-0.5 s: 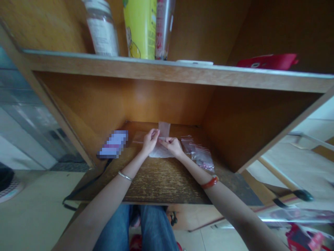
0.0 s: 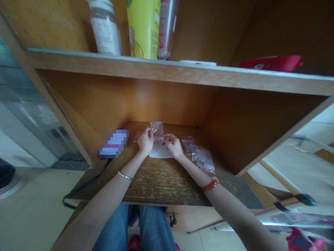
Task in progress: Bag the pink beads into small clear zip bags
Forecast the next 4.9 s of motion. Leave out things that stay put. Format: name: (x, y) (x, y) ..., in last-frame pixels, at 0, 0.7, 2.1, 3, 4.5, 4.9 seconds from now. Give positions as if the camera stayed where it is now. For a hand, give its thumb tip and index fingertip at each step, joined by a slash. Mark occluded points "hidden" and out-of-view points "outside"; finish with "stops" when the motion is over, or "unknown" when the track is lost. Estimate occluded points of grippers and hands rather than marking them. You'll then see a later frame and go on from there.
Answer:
small clear zip bag: (157, 130) (143, 136) hidden (138, 137) stops
small clear zip bag: hidden hidden hidden (194, 143) (164, 139) (167, 137)
left hand: (153, 129)/(153, 132) (137, 131)/(139, 128) (147, 136)/(147, 131) (154, 131)/(153, 128) (162, 136)/(164, 135) (161, 136)/(163, 134)
right hand: (165, 138)/(164, 137) (152, 147)/(148, 145) unknown

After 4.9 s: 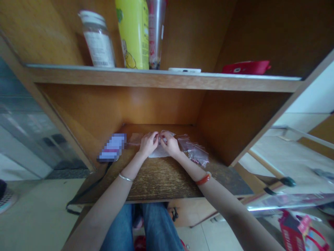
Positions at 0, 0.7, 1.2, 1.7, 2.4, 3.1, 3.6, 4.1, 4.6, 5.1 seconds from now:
left hand: (158, 136)/(159, 135) (159, 137)/(160, 135) (158, 138)/(159, 137) (157, 136)/(156, 136) (156, 137)/(160, 136) (160, 138)/(162, 132) (164, 139)/(164, 135) (164, 140)/(164, 139) (167, 147)/(160, 137) (165, 147)/(161, 138)
right hand: (161, 138)/(159, 137) (161, 137)/(159, 137) (161, 137)/(160, 138) (160, 138)/(160, 139) (161, 138)/(159, 138) (168, 130)/(164, 133) (168, 130)/(165, 134) (170, 131)/(171, 133) (165, 134)/(173, 126) (161, 137)/(169, 125)

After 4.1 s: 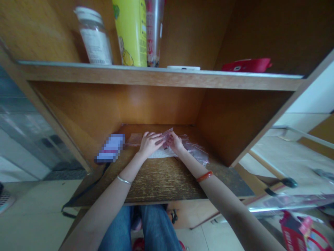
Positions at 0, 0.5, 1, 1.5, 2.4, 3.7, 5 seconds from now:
small clear zip bag: (167, 136) (167, 136) (164, 137) (165, 136) (167, 134) (157, 135) (158, 126)
left hand: (163, 141)/(163, 140) (166, 147)/(159, 137) (164, 148)/(161, 138) (160, 142)/(162, 142) (162, 139)/(161, 141) (154, 131)/(153, 135) (155, 132)/(156, 135)
right hand: (169, 131)/(170, 133) (164, 134)/(172, 126) (160, 137)/(168, 125) (161, 135)/(169, 125) (174, 129)/(173, 132) (162, 134)/(161, 136) (163, 134)/(162, 135)

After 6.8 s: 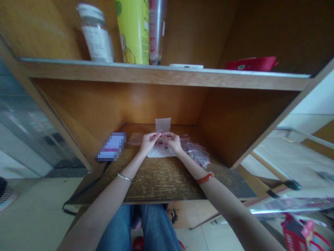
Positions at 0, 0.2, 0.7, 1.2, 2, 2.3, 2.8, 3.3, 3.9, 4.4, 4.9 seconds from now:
small clear zip bag: (163, 127) (162, 127) (162, 126) (165, 128) (162, 127) (160, 126) (157, 128) (149, 131) (135, 139) stops
left hand: (161, 134)/(161, 135) (161, 134)/(161, 135) (161, 135)/(161, 135) (161, 135)/(162, 136) (159, 133)/(158, 139) (157, 132)/(155, 138) (151, 131)/(151, 129) (144, 133)/(144, 129) (142, 136)/(143, 135) (145, 135)/(146, 133) (155, 137)/(154, 128)
right hand: (162, 135)/(161, 135) (162, 135)/(162, 135) (162, 135)/(162, 136) (161, 136)/(163, 140) (162, 135)/(167, 141) (163, 134)/(165, 140) (162, 135)/(160, 136) (153, 142)/(151, 136) (145, 146)/(143, 142) (149, 145)/(146, 144) (192, 147)/(191, 145)

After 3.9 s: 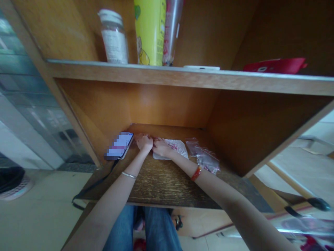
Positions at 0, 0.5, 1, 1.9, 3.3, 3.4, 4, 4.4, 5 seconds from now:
small clear zip bag: hidden hidden (198, 150) (201, 148) (173, 141) (173, 141) (178, 138) (176, 138) (171, 141)
left hand: (149, 136)/(150, 136) (152, 136)/(153, 135) (162, 139)/(162, 129) (165, 137)/(165, 131) (170, 138)/(171, 136) (170, 138)/(171, 137) (170, 140)/(172, 140) (169, 138)/(169, 139) (168, 139)/(172, 137)
right hand: (152, 147)/(150, 143) (156, 146)/(153, 145) (201, 151)/(199, 149) (206, 143)/(206, 144) (174, 138)/(172, 137) (174, 138)/(172, 137) (174, 138)/(171, 138) (173, 139)/(171, 139) (172, 140)/(169, 140)

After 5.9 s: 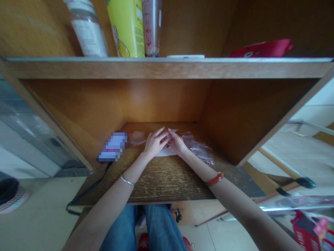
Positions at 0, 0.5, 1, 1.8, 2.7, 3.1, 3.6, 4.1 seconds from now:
small clear zip bag: (170, 136) (172, 135) (170, 135) (171, 134) (167, 132) (166, 131) (167, 130) (166, 128)
left hand: (167, 139)/(169, 134) (169, 145)/(165, 132) (168, 144)/(166, 137) (166, 140)/(167, 142) (161, 133)/(162, 140) (158, 130)/(160, 140) (157, 130)/(157, 133) (156, 129)/(155, 131)
right hand: (170, 129)/(169, 133) (168, 134)/(178, 129) (164, 137)/(176, 126) (168, 130)/(175, 126) (174, 128)/(175, 134) (174, 129)/(175, 135) (172, 130)/(172, 133) (163, 138)/(164, 138)

